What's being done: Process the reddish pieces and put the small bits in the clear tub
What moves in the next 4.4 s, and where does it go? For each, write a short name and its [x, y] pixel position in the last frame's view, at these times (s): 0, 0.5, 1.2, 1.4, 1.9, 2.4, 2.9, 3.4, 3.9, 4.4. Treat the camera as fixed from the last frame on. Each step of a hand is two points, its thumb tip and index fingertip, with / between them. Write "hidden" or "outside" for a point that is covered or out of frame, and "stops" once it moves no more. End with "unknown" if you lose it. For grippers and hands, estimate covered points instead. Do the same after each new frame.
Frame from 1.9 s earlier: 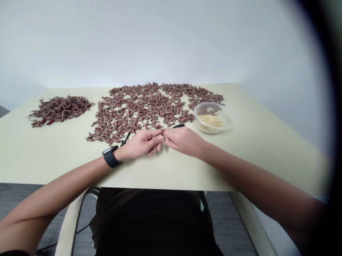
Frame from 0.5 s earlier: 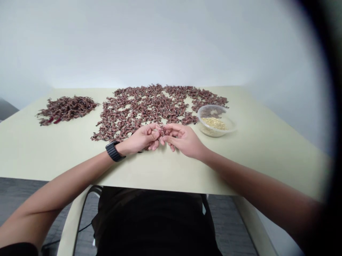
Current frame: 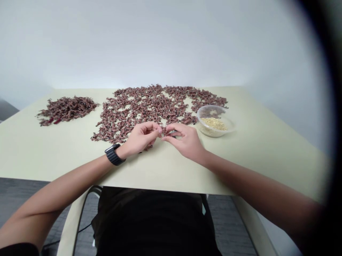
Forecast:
left hand: [163, 130]/[161, 134] [162, 136]/[161, 137] [163, 135]/[161, 137] [163, 135]/[161, 136] [163, 132]/[160, 137] [162, 130]/[162, 128] [159, 131]/[160, 132] [161, 137]/[162, 137] [162, 133]/[161, 135] [161, 136]/[159, 139]
right hand: [163, 138]/[164, 132] [163, 139]/[164, 136] [163, 139]/[163, 136] [163, 139]/[164, 136] [163, 139]/[163, 137] [163, 135]/[162, 132] [164, 135]/[161, 132] [163, 138]/[162, 140] [161, 141]/[156, 132] [161, 143]/[158, 126]

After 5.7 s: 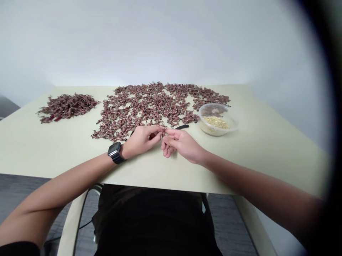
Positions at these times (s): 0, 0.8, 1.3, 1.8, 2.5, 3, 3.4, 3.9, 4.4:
right hand: [161, 139]/[160, 139] [162, 139]/[162, 141] [162, 141]/[159, 124] [161, 141]/[159, 126] [160, 142]/[163, 143] [164, 138]/[158, 131] [164, 141]/[159, 124] [160, 141]/[160, 141] [160, 140]/[163, 142]

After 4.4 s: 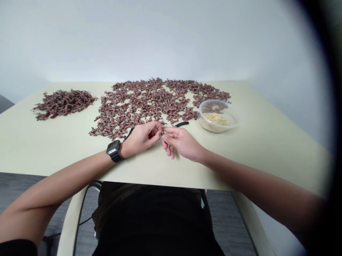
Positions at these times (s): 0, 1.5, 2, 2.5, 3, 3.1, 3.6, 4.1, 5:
small reddish piece: hidden hidden [107, 107] [108, 105] [113, 102] [116, 104] [146, 125] [156, 132] [160, 132]
left hand: [161, 134]/[160, 133] [100, 101]/[97, 100] [113, 110]/[111, 108] [111, 104]/[111, 103] [116, 98]/[113, 99] [120, 99]/[118, 99] [158, 126]/[151, 126] [161, 136]/[163, 134] [158, 135]/[159, 133]
right hand: [160, 137]/[162, 139] [181, 117]/[176, 107] unknown

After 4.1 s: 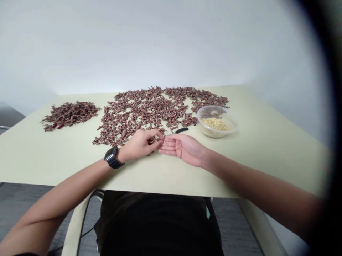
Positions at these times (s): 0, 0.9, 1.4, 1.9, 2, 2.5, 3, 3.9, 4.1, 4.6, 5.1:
left hand: [161, 142]/[164, 140] [159, 142]/[160, 139] [161, 142]/[159, 140] [161, 136]/[162, 133] [163, 138]/[162, 132] [160, 138]/[156, 139] [161, 138]/[159, 147] [166, 140]/[163, 143] stops

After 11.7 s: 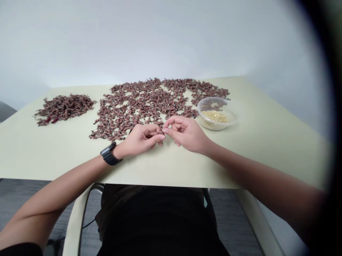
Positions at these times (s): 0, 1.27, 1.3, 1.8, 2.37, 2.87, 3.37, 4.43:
small reddish piece: [161, 132] [161, 131] [161, 131] [161, 131] [161, 130] [162, 131] [162, 133] [156, 126]
left hand: [166, 140]/[160, 143] [164, 140]/[157, 139] [164, 140]/[156, 139] [165, 138]/[160, 139] [164, 137]/[159, 138] [165, 139]/[160, 138] [164, 133]/[164, 140] [163, 129]/[161, 128]

